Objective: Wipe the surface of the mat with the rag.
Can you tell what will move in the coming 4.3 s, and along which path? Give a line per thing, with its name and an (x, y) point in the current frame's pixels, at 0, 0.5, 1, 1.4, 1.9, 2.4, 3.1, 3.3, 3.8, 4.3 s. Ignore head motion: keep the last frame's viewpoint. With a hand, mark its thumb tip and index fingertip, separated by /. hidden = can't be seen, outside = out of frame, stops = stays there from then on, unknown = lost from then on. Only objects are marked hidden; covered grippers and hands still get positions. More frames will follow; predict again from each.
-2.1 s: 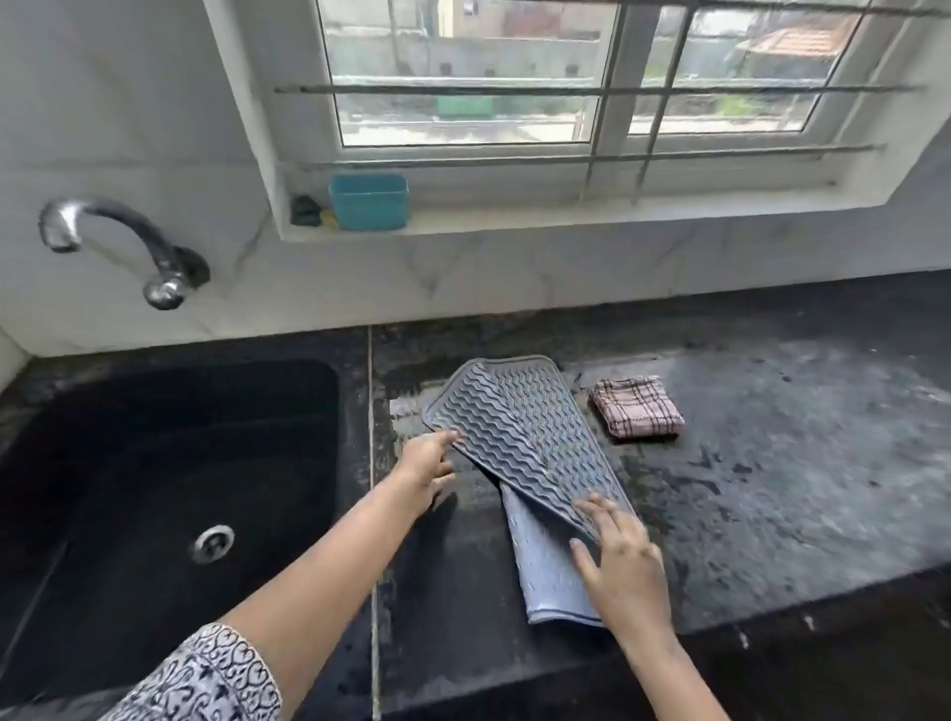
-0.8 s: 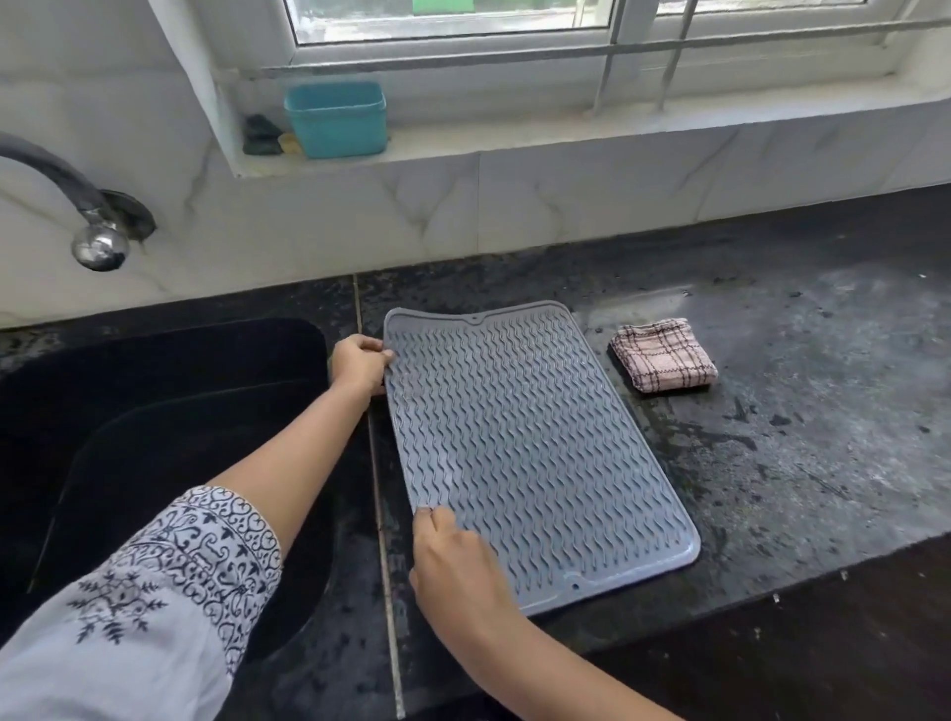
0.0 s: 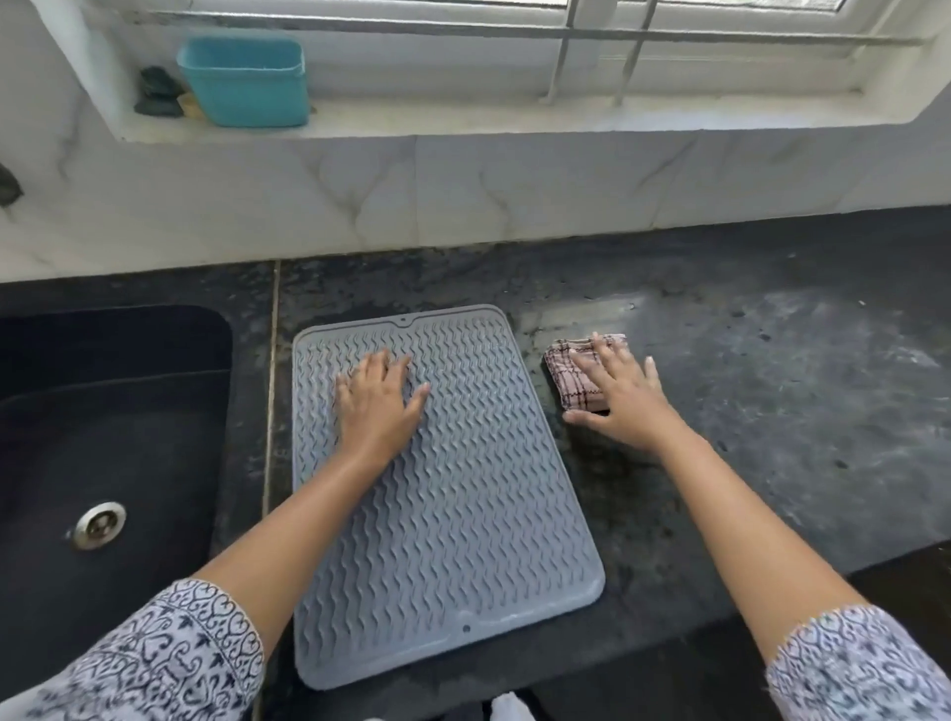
pink checkered rag: (584, 372) (590, 371) (501, 326) (478, 319) (487, 353) (497, 383) (489, 338) (484, 329) (496, 341) (492, 356)
left hand: (425, 382)/(401, 353) (425, 385)/(402, 355) (430, 364)/(408, 344) (433, 355)/(413, 329) stops
right hand: (566, 409)/(575, 348) (565, 387)/(552, 342) (491, 288)/(518, 286) (449, 341)/(463, 296) (464, 374)/(478, 333) (501, 385)/(495, 367) (488, 338)/(490, 321) (458, 343)/(471, 312) (495, 350)/(494, 331) (499, 358)/(495, 360)

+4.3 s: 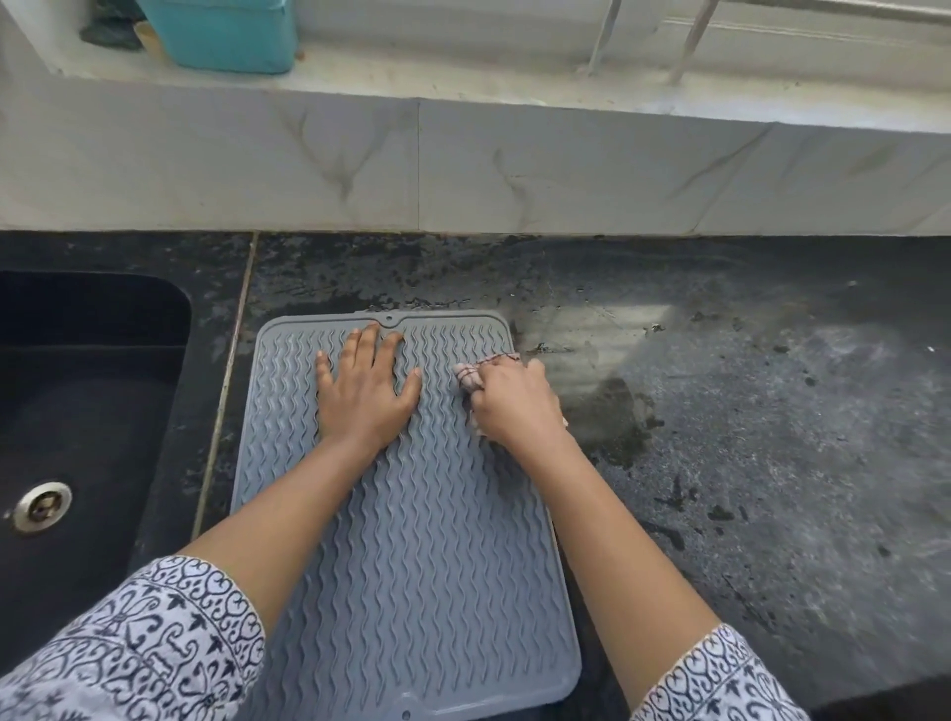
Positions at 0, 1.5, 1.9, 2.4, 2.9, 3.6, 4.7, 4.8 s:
pink checkered rag: (483, 376) (483, 359) (499, 479) (488, 407) (488, 413) (483, 409) (504, 570) (500, 517)
left hand: (415, 366)/(392, 329) (414, 367)/(393, 329) (413, 368)/(393, 330) (414, 368)/(394, 330) (413, 421)/(397, 375) (409, 452)/(388, 395) stops
right hand: (490, 381)/(488, 380) (454, 376)/(468, 336) (489, 494)/(492, 467) (473, 434)/(487, 389) (464, 426)/(486, 382) (452, 430)/(475, 387) (497, 581)/(503, 551) (490, 524)/(502, 493)

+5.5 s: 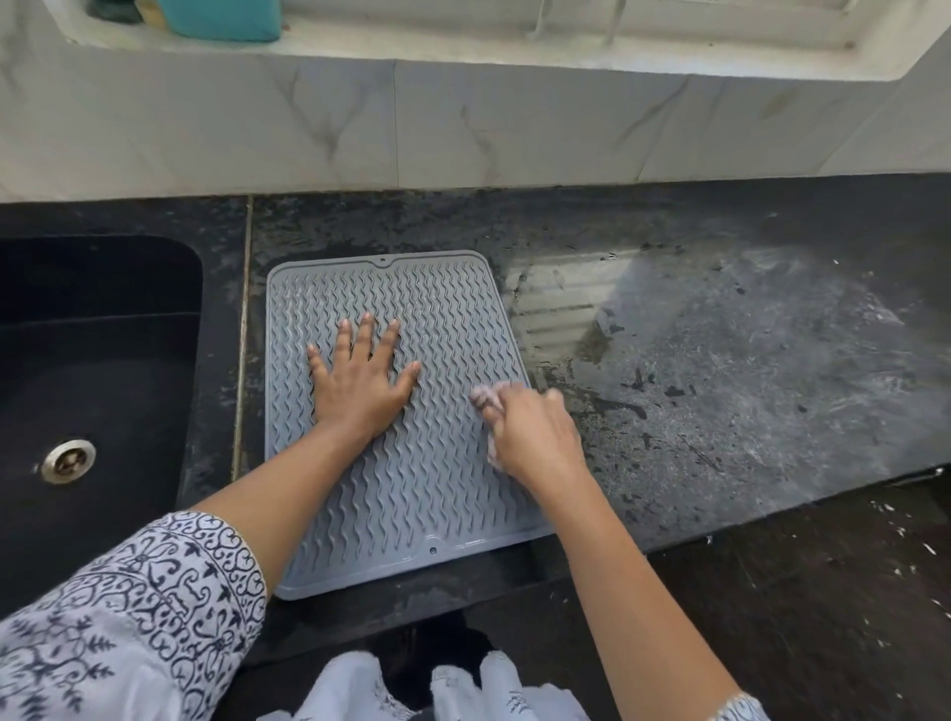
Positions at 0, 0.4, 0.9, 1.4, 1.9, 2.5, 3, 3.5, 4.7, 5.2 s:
pink checkered rag: (496, 403) (488, 372) (481, 347) (509, 370) (530, 510) (520, 481) (500, 537) (484, 547) (521, 431) (516, 430)
right hand: (493, 402)/(499, 393) (480, 379)/(483, 367) (459, 359)/(475, 328) (498, 377)/(508, 351) (531, 559)/(516, 511) (523, 504)/(508, 460) (511, 591)/(496, 537) (481, 608)/(476, 556) (507, 456)/(512, 416) (493, 439)/(509, 404)

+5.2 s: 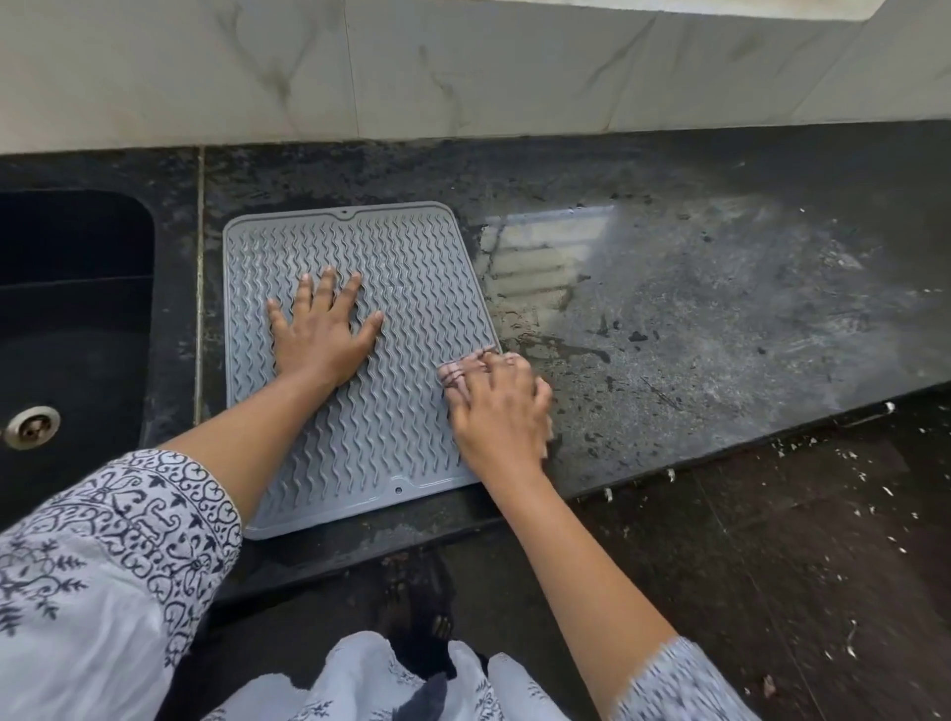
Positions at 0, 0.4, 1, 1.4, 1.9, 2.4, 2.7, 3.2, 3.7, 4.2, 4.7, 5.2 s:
pink checkered rag: (478, 373) (481, 389) (479, 375) (510, 469) (514, 463) (517, 460) (509, 454) (377, 218) (393, 296) (389, 266) (379, 235) (397, 336)
left hand: (377, 310)/(351, 270) (379, 311)/(353, 271) (379, 312)/(353, 270) (378, 310)/(352, 268) (378, 310)/(351, 269) (378, 311)/(352, 271) (378, 311)/(355, 271) (328, 245)/(312, 215) stops
right hand: (455, 382)/(472, 349) (455, 405)/(469, 366) (457, 388)/(471, 348) (502, 479)/(503, 454) (510, 459)/(504, 444) (505, 460)/(506, 426) (481, 411)/(490, 427) (343, 226)/(366, 205) (379, 283)/(385, 260) (372, 271)/(377, 243) (348, 229)/(366, 216) (377, 319)/(388, 300)

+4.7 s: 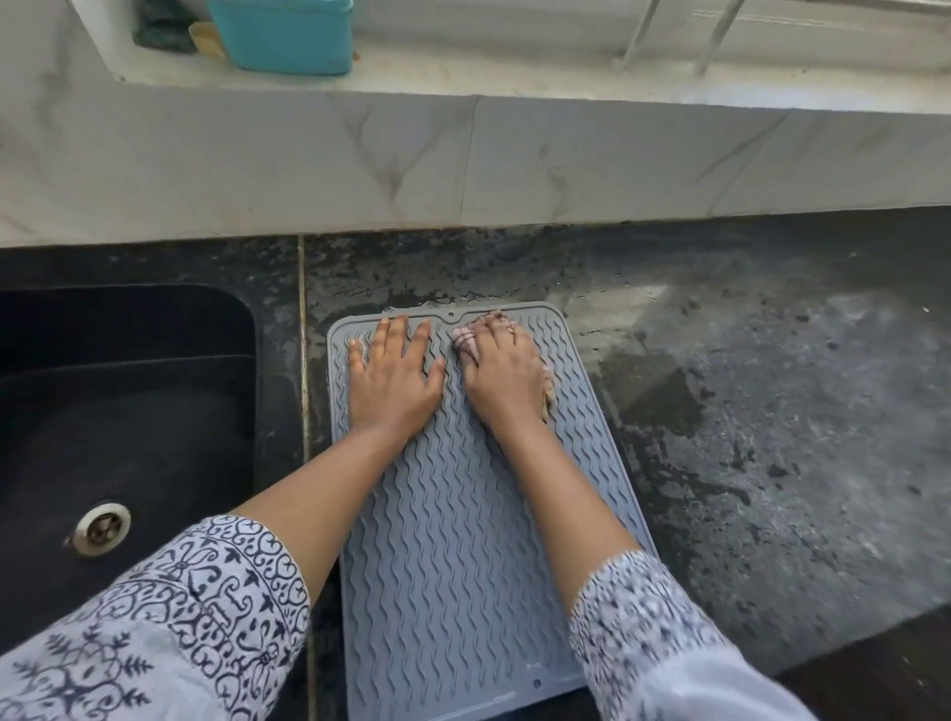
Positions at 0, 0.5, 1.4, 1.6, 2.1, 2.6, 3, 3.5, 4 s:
pink checkered rag: (489, 342) (516, 469) (509, 410) (508, 423) (519, 459) (564, 637) (539, 508) (603, 698) (560, 593)
left hand: (439, 355)/(421, 314) (439, 357)/(421, 314) (451, 424)/(434, 369) (458, 465)/(438, 410) stops
right hand: (464, 344)/(477, 322) (509, 463)/(512, 432) (499, 428)/(503, 385) (508, 452)/(503, 407) (520, 480)/(520, 434) (565, 691)/(547, 618) (533, 542)/(525, 488) (585, 697)/(566, 630) (641, 520)/(634, 486)

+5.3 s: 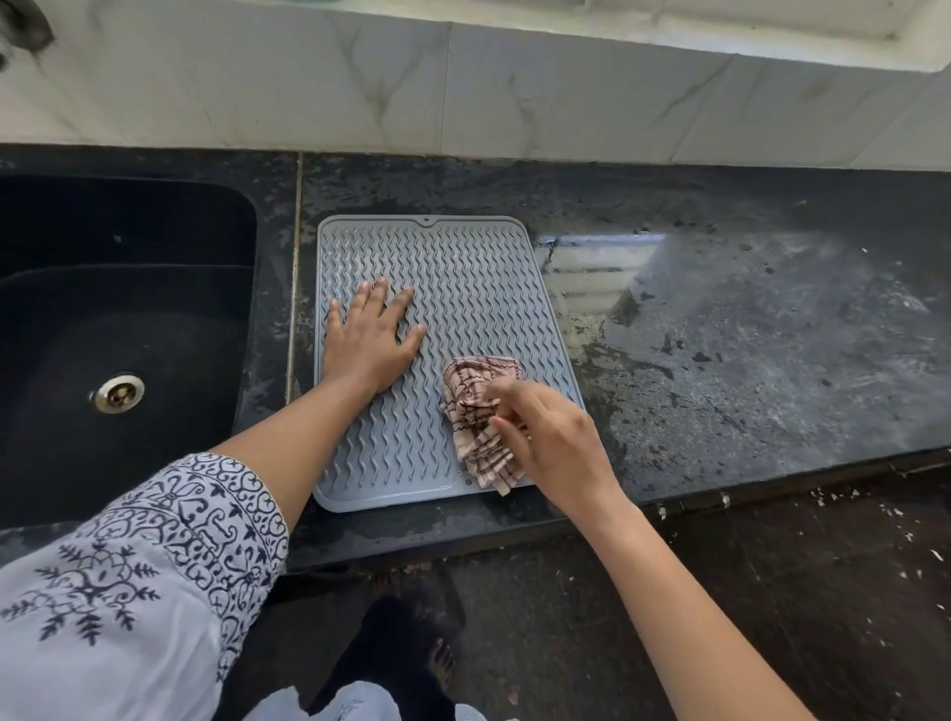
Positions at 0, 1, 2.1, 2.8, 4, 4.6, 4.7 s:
pink checkered rag: (483, 419) (484, 424) (475, 411) (453, 254) (440, 230) (445, 245) (447, 249)
left hand: (420, 322)/(405, 281) (420, 322)/(405, 281) (415, 256)/(401, 230) (415, 254)/(399, 221) stops
right hand: (498, 417)/(493, 395) (484, 490)/(466, 412) (472, 408)/(478, 359) (442, 270)/(454, 240) (433, 240)/(441, 215) (443, 252)/(449, 230) (433, 254)/(443, 230)

